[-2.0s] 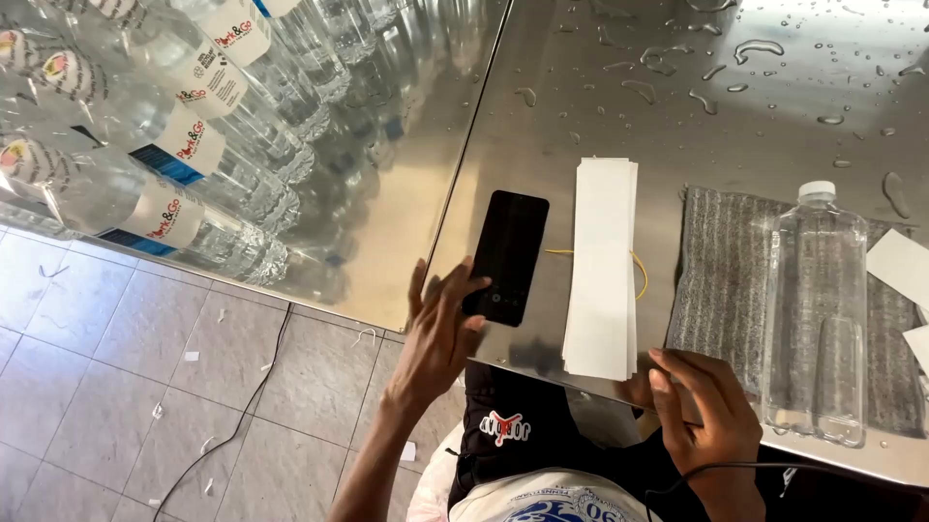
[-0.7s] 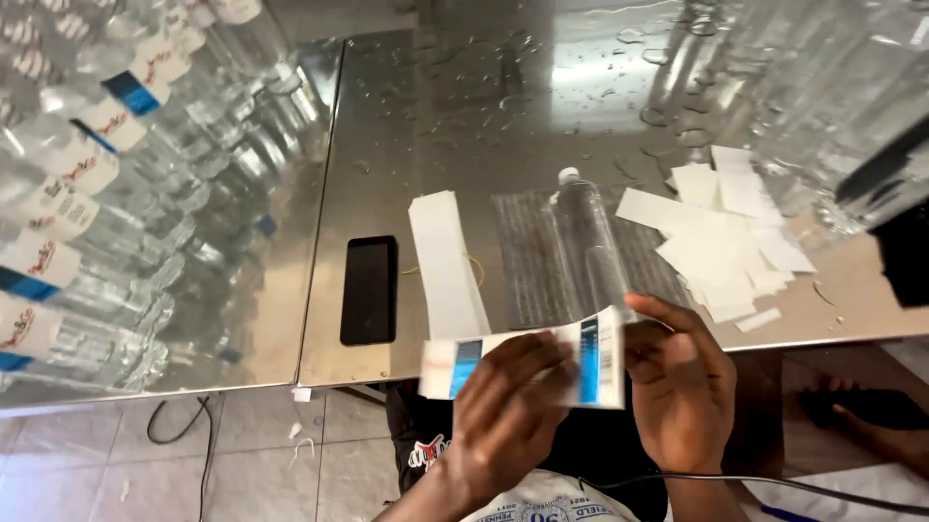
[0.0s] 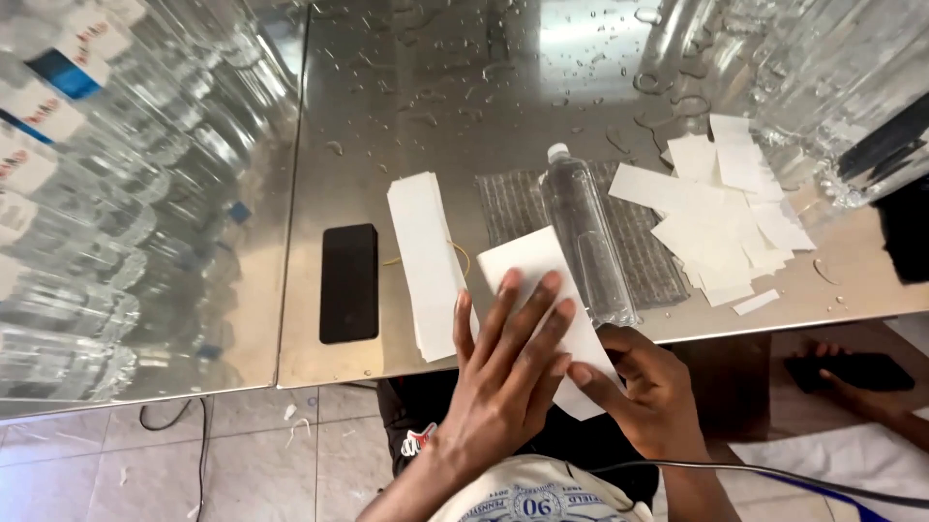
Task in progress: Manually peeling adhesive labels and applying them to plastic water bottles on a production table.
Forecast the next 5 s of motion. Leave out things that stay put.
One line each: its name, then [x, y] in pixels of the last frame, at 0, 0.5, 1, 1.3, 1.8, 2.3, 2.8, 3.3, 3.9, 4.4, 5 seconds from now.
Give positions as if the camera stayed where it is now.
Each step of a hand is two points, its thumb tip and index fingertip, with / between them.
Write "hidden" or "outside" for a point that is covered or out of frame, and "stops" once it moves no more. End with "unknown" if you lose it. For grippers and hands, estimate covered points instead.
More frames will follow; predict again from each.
white and blue adhesive label: [552, 319] [573, 358] [578, 356] [572, 380] [685, 375] [814, 331] [680, 285] [616, 294] [633, 269] [650, 288] [640, 242]
short white backing paper piece: hidden hidden hidden [534, 310] [619, 236] hidden hidden hidden hidden hidden hidden
long white backing paper piece: hidden hidden hidden hidden hidden hidden hidden hidden hidden [588, 270] [564, 242]
left hand: [567, 356]/[567, 304] [546, 314]/[571, 303] [555, 319]/[566, 323] [513, 279]/[518, 307] [617, 238]/[614, 225] [741, 250]/[728, 255] [689, 366]/[708, 337] [603, 356]/[610, 324] [560, 310]/[567, 295] [579, 306]/[591, 297] [548, 259]/[567, 271]
right hand: [577, 370]/[581, 352] [580, 369]/[574, 351] [587, 357]/[574, 343] [597, 398]/[575, 348] [710, 401]/[709, 358] [874, 336]/[857, 334] [756, 340]/[725, 299] [641, 353]/[633, 315] [686, 301]/[698, 259] [662, 318]/[673, 273] [748, 360]/[660, 260]

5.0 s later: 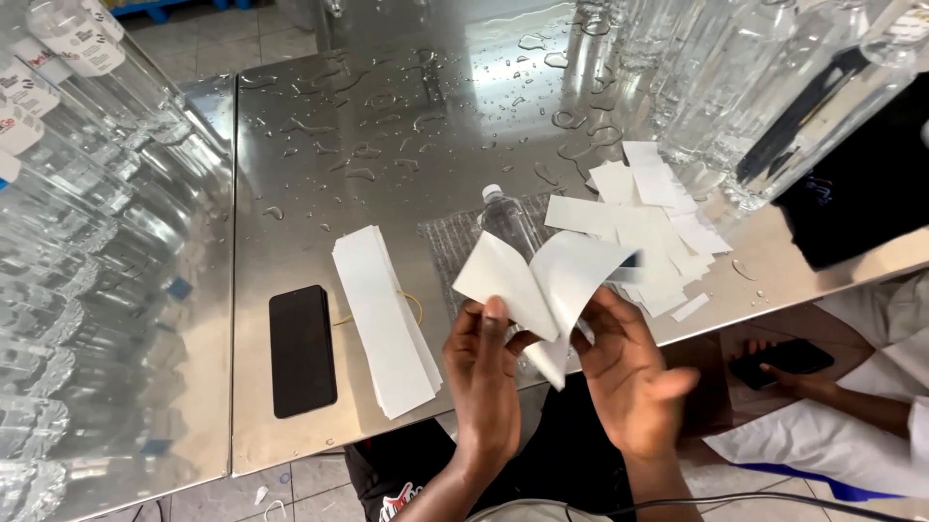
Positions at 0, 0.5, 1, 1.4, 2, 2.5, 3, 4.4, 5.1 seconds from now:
white and blue adhesive label: [578, 276] [602, 279] [628, 301] [630, 301] [736, 320] [809, 228] [485, 271] [527, 222] [522, 217]
long white backing paper piece: [505, 287] [528, 299] [571, 272] [564, 277] [531, 258] [657, 197] hidden hidden hidden
left hand: [492, 306]/[513, 314] [533, 337]/[543, 300] [581, 362]/[579, 334] [552, 337]/[573, 351] [505, 251]/[514, 274] [665, 253]/[657, 205] [501, 294]/[502, 262] [492, 229]/[477, 230] [482, 219]/[464, 224]
right hand: [688, 377]/[598, 290] [599, 315]/[602, 299] [594, 338]/[611, 325] [590, 343]/[598, 334] [737, 344]/[800, 276] [765, 288]/[805, 246] [533, 357]/[540, 283] [557, 205]/[574, 187] [548, 204]/[562, 193]

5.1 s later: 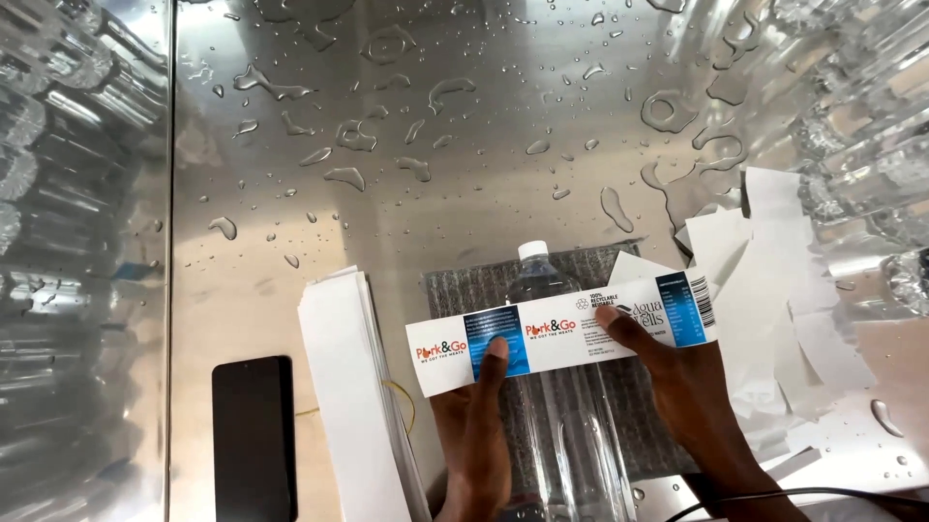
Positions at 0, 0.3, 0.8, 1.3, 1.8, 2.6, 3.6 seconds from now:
clear plastic water bottle: [566, 403] [566, 403] [573, 412] outside outside outside outside
white and blue adhesive label: [563, 331] [566, 329] [561, 329] [637, 435] outside outside outside
left hand: [500, 343]/[474, 318] [502, 339]/[475, 314] [514, 342]/[506, 327] [566, 469]/[535, 383] outside/[481, 506] outside/[523, 491] outside/[399, 449]
right hand: [607, 318]/[630, 284] [609, 315]/[637, 292] [592, 321]/[599, 318] [705, 416]/[758, 338] [637, 515]/[630, 422] outside outside/[553, 422]

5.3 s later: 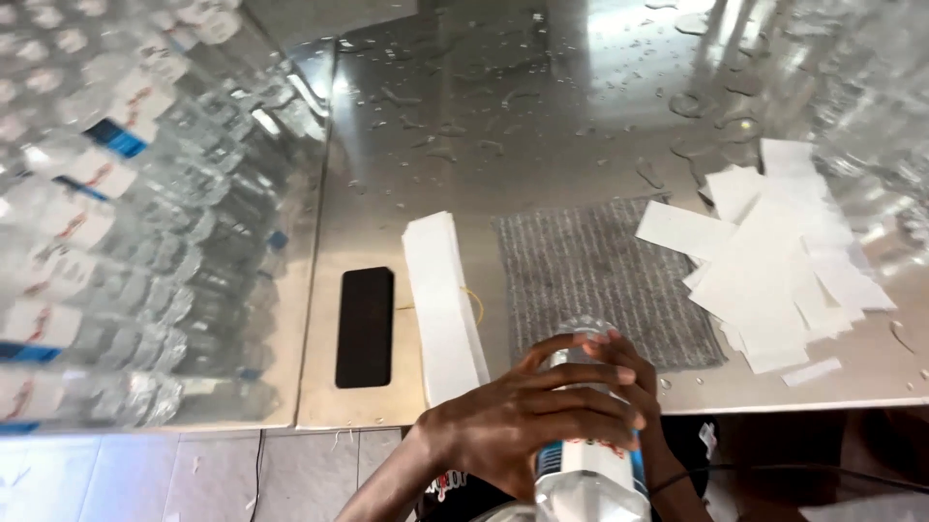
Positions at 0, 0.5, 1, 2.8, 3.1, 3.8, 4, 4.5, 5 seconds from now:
clear plastic water bottle: [588, 442] [544, 359] [549, 222] hidden hidden hidden hidden hidden hidden
white and blue adhesive label: [591, 458] [567, 320] [549, 222] hidden hidden hidden hidden hidden hidden
clear plastic water bottle: hidden hidden hidden outside outside [798, 136] [664, 222] [588, 279] [550, 288]
left hand: [584, 518]/[634, 440] [587, 502]/[650, 419] [275, 352]/[221, 334] [436, 351]/[437, 321] unknown

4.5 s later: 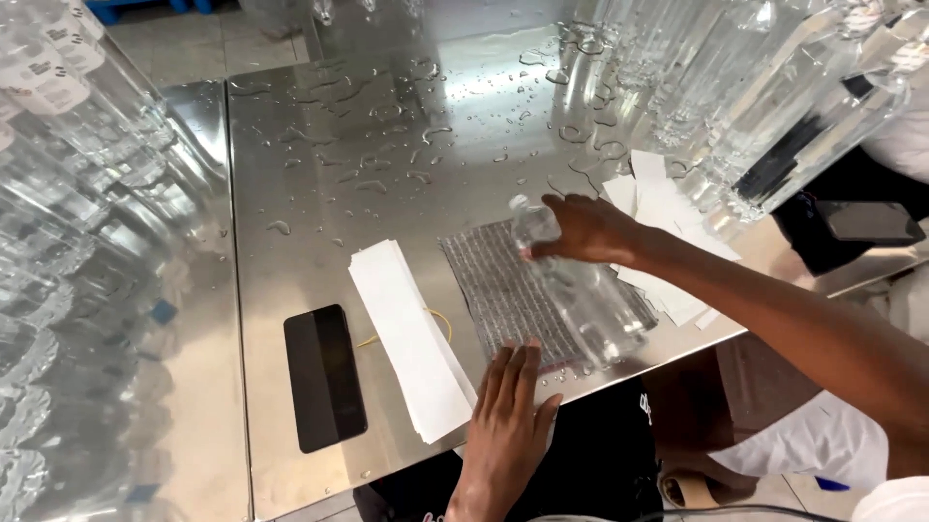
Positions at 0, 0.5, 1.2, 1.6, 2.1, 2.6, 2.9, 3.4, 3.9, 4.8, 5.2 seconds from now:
clear plastic water bottle: [578, 283] [570, 290] [553, 287] [547, 288] [541, 284] [581, 272] stops
white and blue adhesive label: hidden hidden [411, 328] [411, 328] [411, 328] [411, 328] [411, 328] [404, 338] [441, 348] [576, 358] [618, 373]
left hand: [560, 397]/[535, 348] [550, 391]/[532, 352] [327, 427]/[310, 391] [302, 449]/[287, 415] [312, 448]/[296, 412] unknown
right hand: [522, 256]/[540, 202] [527, 268]/[544, 214] [521, 264]/[554, 215] [523, 264]/[545, 220] [523, 263]/[549, 217] [698, 286]/[704, 256] [718, 291]/[715, 273] [647, 324]/[637, 308] [597, 366]/[531, 341] [591, 388]/[560, 342] [617, 397]/[608, 384]

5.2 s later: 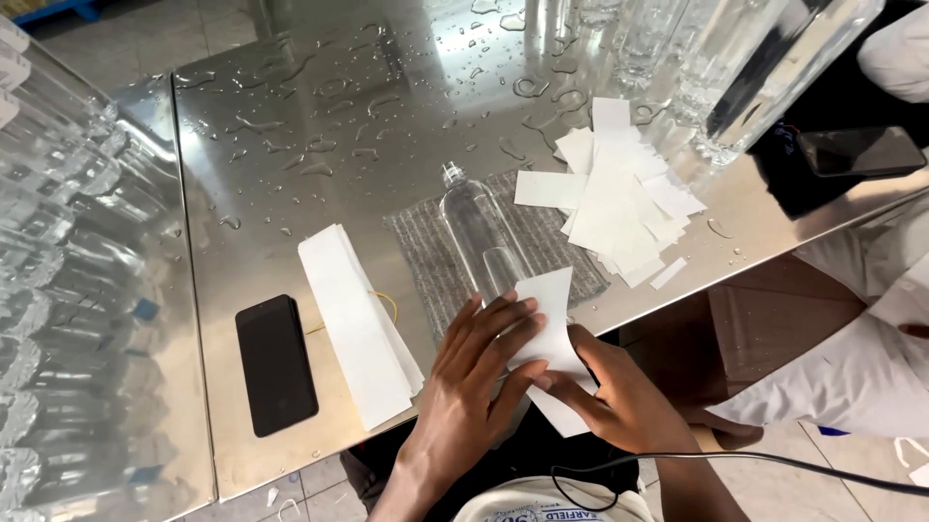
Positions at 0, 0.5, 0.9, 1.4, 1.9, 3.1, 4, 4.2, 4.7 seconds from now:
white and blue adhesive label: [549, 348] [574, 408] [581, 403] [627, 371] [679, 364] [545, 295] [539, 317] [582, 312] [571, 272]
short white backing paper piece: hidden hidden [522, 329] [567, 314] [569, 233] hidden hidden hidden hidden
long white backing paper piece: hidden hidden hidden hidden hidden hidden [665, 317] [667, 314] [671, 286]
left hand: [540, 365]/[539, 320] [540, 361]/[558, 345] [488, 308]/[501, 330] [559, 326]/[576, 313] [567, 225]/[562, 203] [572, 341]/[573, 299] [516, 363]/[532, 301] [625, 372]/[615, 303] [623, 344]/[622, 301]
right hand: [539, 375]/[539, 359] [562, 382]/[582, 404] [589, 397]/[556, 354] [642, 379]/[601, 331] [685, 360]/[648, 324] [590, 367]/[606, 321] [714, 329]/[693, 328] [720, 332]/[696, 327] [631, 371]/[628, 324]

